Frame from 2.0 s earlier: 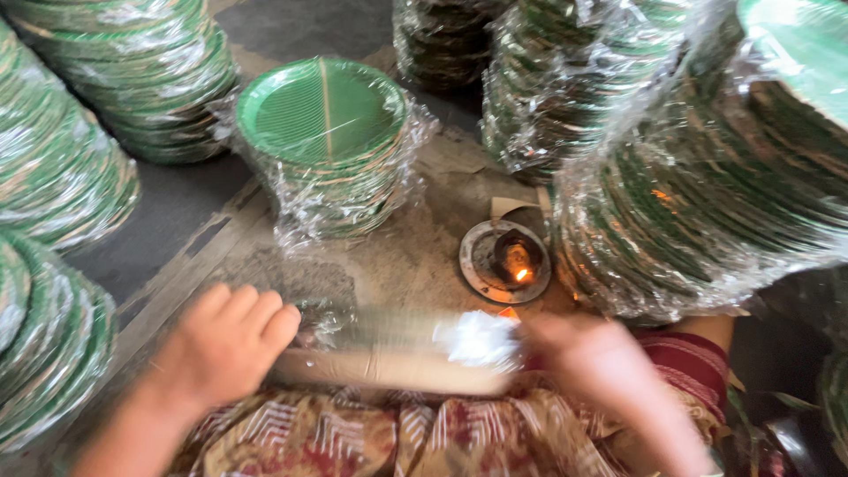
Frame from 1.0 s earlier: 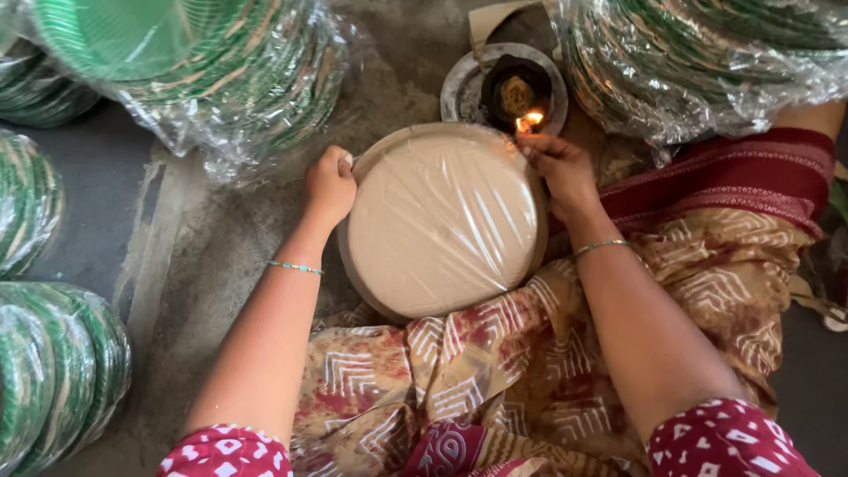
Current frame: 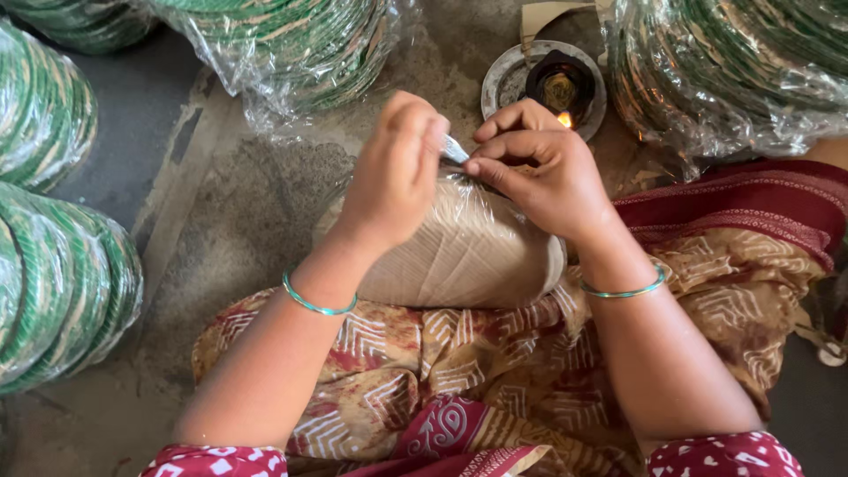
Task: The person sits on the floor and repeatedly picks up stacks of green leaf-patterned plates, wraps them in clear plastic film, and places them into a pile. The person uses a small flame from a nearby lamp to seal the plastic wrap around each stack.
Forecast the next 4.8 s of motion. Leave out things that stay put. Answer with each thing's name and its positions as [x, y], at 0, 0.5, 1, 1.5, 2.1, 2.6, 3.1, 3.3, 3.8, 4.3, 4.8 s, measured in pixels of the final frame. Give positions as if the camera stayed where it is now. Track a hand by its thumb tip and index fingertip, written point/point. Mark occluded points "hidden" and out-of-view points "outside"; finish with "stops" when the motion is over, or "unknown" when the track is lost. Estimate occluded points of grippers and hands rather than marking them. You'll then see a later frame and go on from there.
plastic-wrapped bundle of green plates: [444, 238] [496, 193] [444, 201] outside outside hidden hidden hidden hidden hidden hidden
plastic-wrapped bundle of green plates: outside outside outside outside outside [294, 75] [340, 173] [364, 158] [417, 177] [417, 152] [498, 214]
left hand: [433, 123]/[429, 126] [417, 217]/[382, 190] [379, 202]/[343, 140] outside [201, 152]/[125, 89] unknown
right hand: [472, 167]/[476, 159] [595, 136]/[590, 138] [560, 181]/[552, 162] [501, 192]/[494, 171] [458, 211]/[453, 204] [515, 201]/[509, 192] [527, 123]/[506, 112] [532, 161]/[523, 163] [465, 226]/[486, 201] [506, 202]/[504, 209] [567, 94]/[550, 74]

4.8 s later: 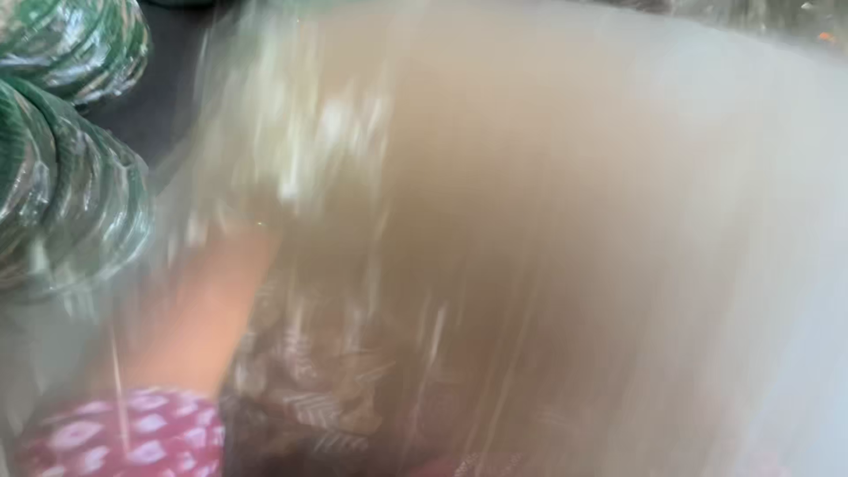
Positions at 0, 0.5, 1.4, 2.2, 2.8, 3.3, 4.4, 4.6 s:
plastic-wrapped bundle of green plates: [530, 212] [454, 197] [461, 194] [491, 213] [478, 208] [422, 165] [520, 58] [463, 155]
left hand: [352, 31]/[344, 29] [401, 99]/[399, 101] [439, 72]/[445, 78] [401, 155]/[414, 175] [421, 183]/[402, 164] [404, 258]/[406, 202] [338, 56]/[335, 49] [350, 82]/[365, 54]
right hand: [612, 114]/[600, 94] [561, 161]/[563, 160] [558, 189]/[568, 161] [604, 164]/[593, 166] [584, 179]/[585, 175] [526, 202]/[530, 177] [593, 164]/[585, 162] [585, 167]/[578, 171]

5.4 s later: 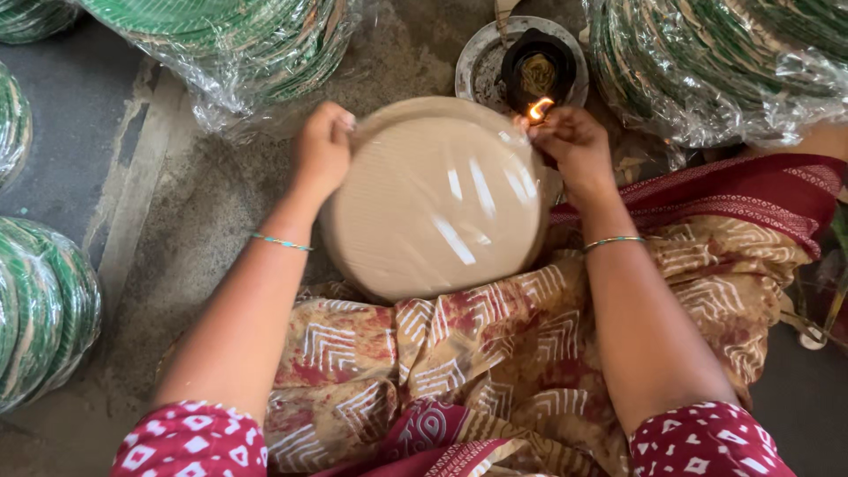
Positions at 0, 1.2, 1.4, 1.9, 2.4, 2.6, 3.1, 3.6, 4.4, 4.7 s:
plastic-wrapped bundle of green plates: [435, 199] [452, 192] [446, 186] [287, 274] outside outside outside outside hidden hidden
plastic-wrapped bundle of green plates: [179, 11] [179, 11] [179, 11] [179, 11] [179, 11] [179, 11] [179, 11] [179, 11] [271, 146] [300, 188]
left hand: [345, 114]/[346, 118] [374, 194]/[333, 177] [366, 181]/[334, 166] [252, 305]/[147, 248] outside outside outside outside unknown
right hand: [536, 133]/[549, 124] [549, 129]/[547, 128] [546, 129]/[545, 128] [485, 249]/[471, 179] [473, 230]/[467, 215] [473, 235]/[464, 219] [470, 235]/[461, 223] [471, 240]/[460, 226] [452, 224]/[447, 204] [479, 146]/[444, 136]

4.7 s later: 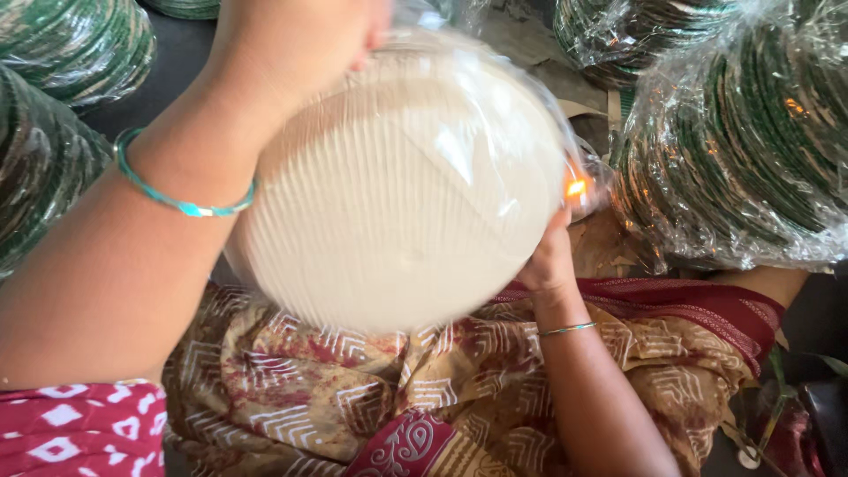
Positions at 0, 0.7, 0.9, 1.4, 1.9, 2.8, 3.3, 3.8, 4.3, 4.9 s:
plastic-wrapped bundle of green plates: [398, 183] [432, 215] [425, 219] [443, 199] [517, 282] [477, 239] [470, 230] [451, 258] [472, 234] [453, 232]
right hand: [551, 196]/[518, 182] [512, 281]/[530, 273] [479, 273]/[496, 266] [520, 248]/[517, 261] [568, 167]/[572, 186] [573, 215]/[584, 212] [542, 243]/[553, 214] [500, 208]/[506, 201] [572, 214]/[564, 213] [549, 242]/[558, 232]

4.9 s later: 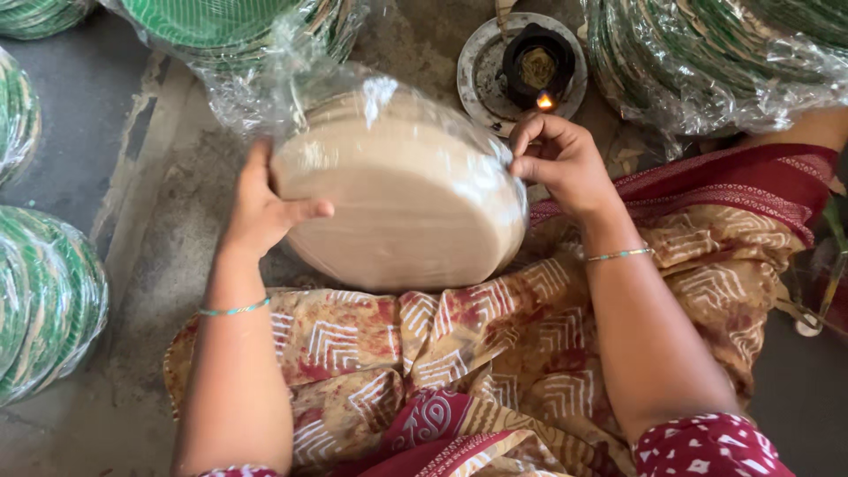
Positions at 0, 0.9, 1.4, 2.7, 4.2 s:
plastic-wrapped bundle of green plates: [400, 188] [399, 158] [486, 224] [402, 199] [383, 215]
left hand: [333, 205]/[298, 137] [329, 237]/[333, 242] [186, 113]/[171, 86] [315, 89]/[320, 93] [337, 254]/[260, 173]
right hand: [516, 162]/[522, 148] [484, 235]/[481, 229] [549, 93]/[542, 101] [498, 170]/[496, 141] [509, 182]/[492, 163]

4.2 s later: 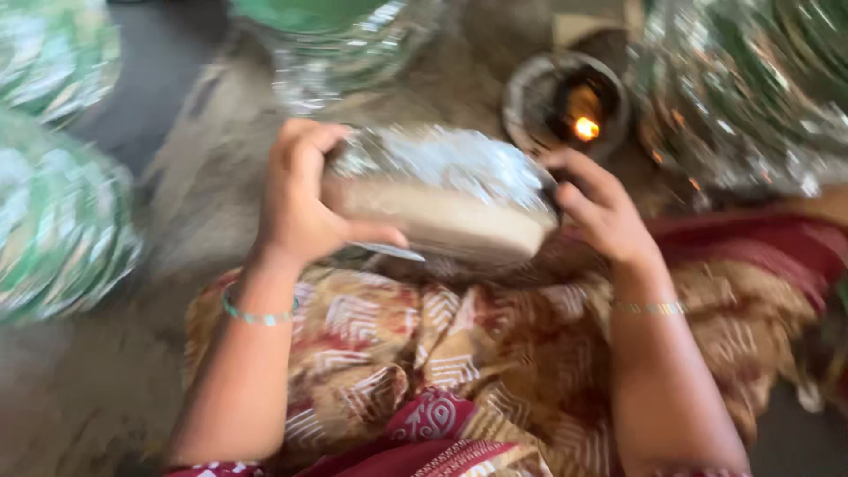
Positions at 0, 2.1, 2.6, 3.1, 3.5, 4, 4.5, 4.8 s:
plastic-wrapped bundle of green plates: [311, 11] [394, 153] [439, 132] [438, 182] [428, 156] [430, 154] [486, 8] [414, 192]
right hand: [557, 186]/[541, 168] [545, 147]/[532, 123] [560, 207]/[558, 204] [483, 251]/[490, 248] [499, 221]/[494, 230] [561, 208]/[560, 192] [501, 108]/[499, 119] [527, 138]/[528, 129]

